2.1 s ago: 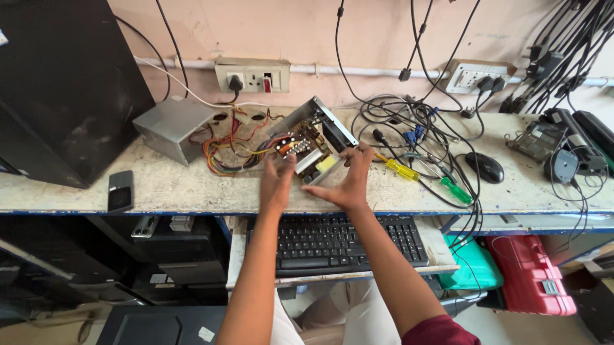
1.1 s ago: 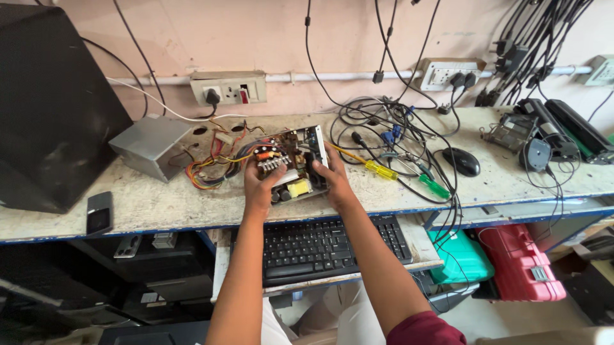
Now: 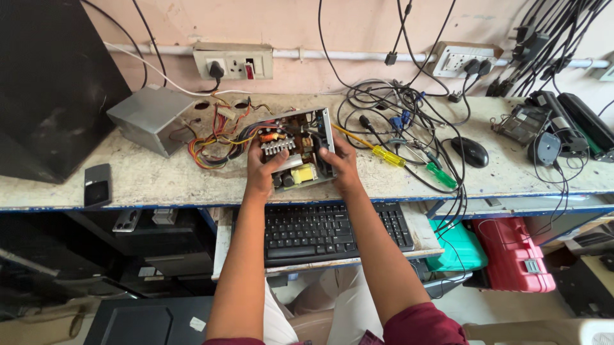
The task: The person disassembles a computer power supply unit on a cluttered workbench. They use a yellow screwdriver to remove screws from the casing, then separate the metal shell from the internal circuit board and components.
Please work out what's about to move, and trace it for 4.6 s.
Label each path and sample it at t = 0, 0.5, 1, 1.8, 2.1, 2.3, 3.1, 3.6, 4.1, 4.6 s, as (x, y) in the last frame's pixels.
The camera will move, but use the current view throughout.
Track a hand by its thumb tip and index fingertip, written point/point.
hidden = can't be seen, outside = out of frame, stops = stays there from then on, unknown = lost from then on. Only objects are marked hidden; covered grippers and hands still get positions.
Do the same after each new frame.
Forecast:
grey metal power supply chassis with fan: (299, 149) (301, 150) (302, 148) (301, 145) (301, 147) (302, 147) (295, 141) (304, 141) (295, 145) (301, 130)
green circuit board with coloured wires: (290, 153) (292, 153) (293, 151) (291, 148) (292, 150) (292, 150) (286, 148) (294, 139) (283, 130) (292, 152)
left hand: (287, 151)/(277, 131) (291, 152)/(280, 132) (299, 156)/(281, 134) (296, 153)/(279, 130) (295, 155)/(281, 133) (295, 155)/(281, 132) (277, 142)/(270, 133) (252, 141)/(269, 129) (257, 143)/(268, 139) (250, 142)/(273, 141)
right hand: (322, 154)/(320, 129) (326, 154)/(327, 124) (326, 150)/(326, 127) (325, 148)/(328, 124) (324, 151)/(325, 127) (327, 151)/(326, 127) (313, 167)/(324, 127) (349, 139)/(334, 126) (310, 166)/(328, 119) (304, 162)/(334, 125)

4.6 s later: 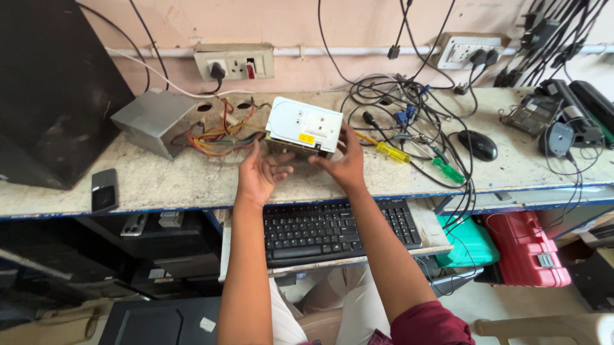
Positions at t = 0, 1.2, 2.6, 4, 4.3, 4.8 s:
grey metal power supply chassis with fan: (304, 128) (302, 131) (287, 123) (298, 124) stops
green circuit board with coloured wires: (296, 150) (293, 152) (283, 144) (296, 150) (294, 150) (290, 150)
left hand: (253, 142)/(277, 140) (298, 157)/(275, 126) (295, 155)/(260, 123) (286, 145)/(267, 121) (288, 147)/(267, 121) (279, 146)/(262, 124)
right hand: (309, 160)/(338, 122) (318, 149)/(326, 127) (313, 150)/(319, 145) (337, 117)/(316, 112) stops

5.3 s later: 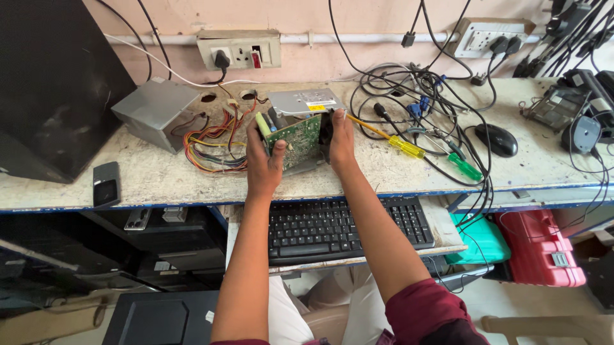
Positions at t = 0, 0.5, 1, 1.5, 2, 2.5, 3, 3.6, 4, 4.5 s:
green circuit board with coloured wires: (295, 143) (297, 142) (312, 152) (319, 149) (301, 141) (313, 151) (314, 160) (299, 158) (304, 162) (313, 167)
left hand: (280, 143)/(261, 115) (294, 152)/(270, 119) (321, 173)/(289, 133) (318, 171)/(296, 132) (308, 159)/(277, 127) (302, 166)/(296, 139) (298, 172)/(300, 148) (280, 171)/(266, 140) (288, 177)/(276, 148) (295, 196)/(286, 150)
right hand: (342, 110)/(330, 108) (346, 112)/(328, 109) (354, 120)/(336, 103) (346, 112)/(335, 103) (349, 108)/(333, 108) (350, 108)/(334, 107) (340, 109)/(330, 107) (334, 113)/(335, 116) (339, 111)/(339, 115) (339, 109)/(342, 119)

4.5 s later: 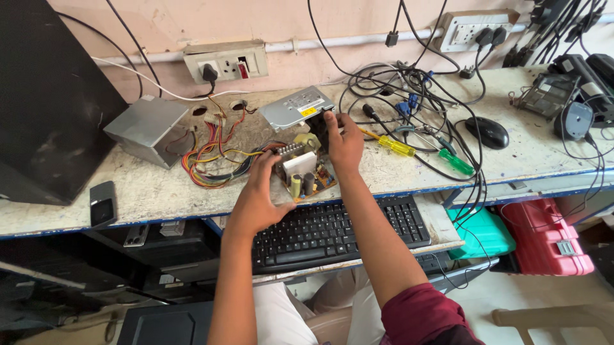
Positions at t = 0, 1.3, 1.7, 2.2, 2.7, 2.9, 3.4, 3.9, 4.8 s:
grey metal power supply chassis with fan: (299, 115) (304, 114) (304, 114) (276, 143) (272, 150) (269, 150) (273, 152) (280, 152) (286, 151)
green circuit board with coloured wires: (304, 172) (293, 164) (311, 151) (306, 137) (305, 153) (297, 142) (286, 132) (280, 112) (270, 111)
left hand: (289, 202)/(276, 158) (252, 146)/(251, 145) (288, 170)/(280, 178) (298, 161)/(247, 123) (288, 169)/(265, 131) (286, 168)/(259, 126) (283, 168)/(256, 125) (280, 167)/(257, 125) (273, 168)/(252, 125)
right hand: (327, 113)/(331, 123) (284, 182)/(322, 141) (317, 153)/(331, 132) (335, 114)/(332, 116) (336, 127)/(321, 133) (340, 120)/(312, 129) (300, 158)/(303, 139) (258, 123)/(291, 128) (275, 104)/(282, 102)

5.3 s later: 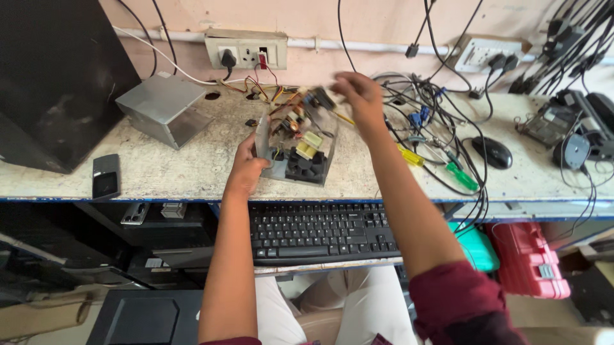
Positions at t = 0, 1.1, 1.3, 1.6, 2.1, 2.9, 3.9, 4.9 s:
grey metal power supply chassis with fan: (294, 153) (284, 156) (289, 150) (289, 149) (295, 154) (294, 145) (240, 136) (254, 132)
green circuit board with coloured wires: (303, 111) (303, 111) (303, 111) (303, 111) (308, 128) (313, 125) (300, 135) (307, 132)
small yellow transformer: (309, 146) (309, 146) (309, 146) (303, 151) (303, 162) (314, 155) (268, 161) (268, 161)
left hand: (270, 164)/(267, 125) (252, 147)/(261, 155) (299, 162)/(294, 145) (301, 169)/(303, 143) (302, 170)/(292, 136) (327, 181)/(307, 155) (204, 138)/(212, 137) (262, 160)/(223, 121)
right hand: (337, 84)/(332, 79) (331, 153)/(326, 150) (328, 159)/(323, 155) (338, 146)/(329, 151) (330, 138)/(330, 157) (331, 133)/(332, 157) (309, 158)/(337, 172) (323, 142)/(342, 131)

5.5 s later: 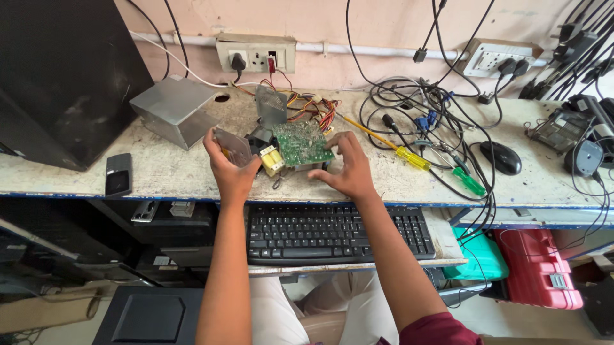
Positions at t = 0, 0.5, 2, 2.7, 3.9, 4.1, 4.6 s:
grey metal power supply chassis with fan: (250, 135) (254, 135) (266, 135) stops
green circuit board with coloured wires: (301, 144) (303, 146) (317, 132) stops
small yellow transformer: (272, 160) (272, 160) (272, 160) (298, 177) (301, 187) (319, 164) (336, 157)
left hand: (258, 156)/(216, 128) (260, 158)/(220, 127) (277, 154)/(230, 121) (276, 156)/(230, 122) (277, 156)/(230, 122) (278, 155)/(229, 120) (303, 173)/(293, 158)
right hand: (308, 176)/(330, 149) (317, 154)/(323, 135) (297, 186)/(302, 158) (295, 191)/(299, 166) (301, 197)/(305, 174) (331, 167)/(333, 149) (349, 154)/(348, 143)

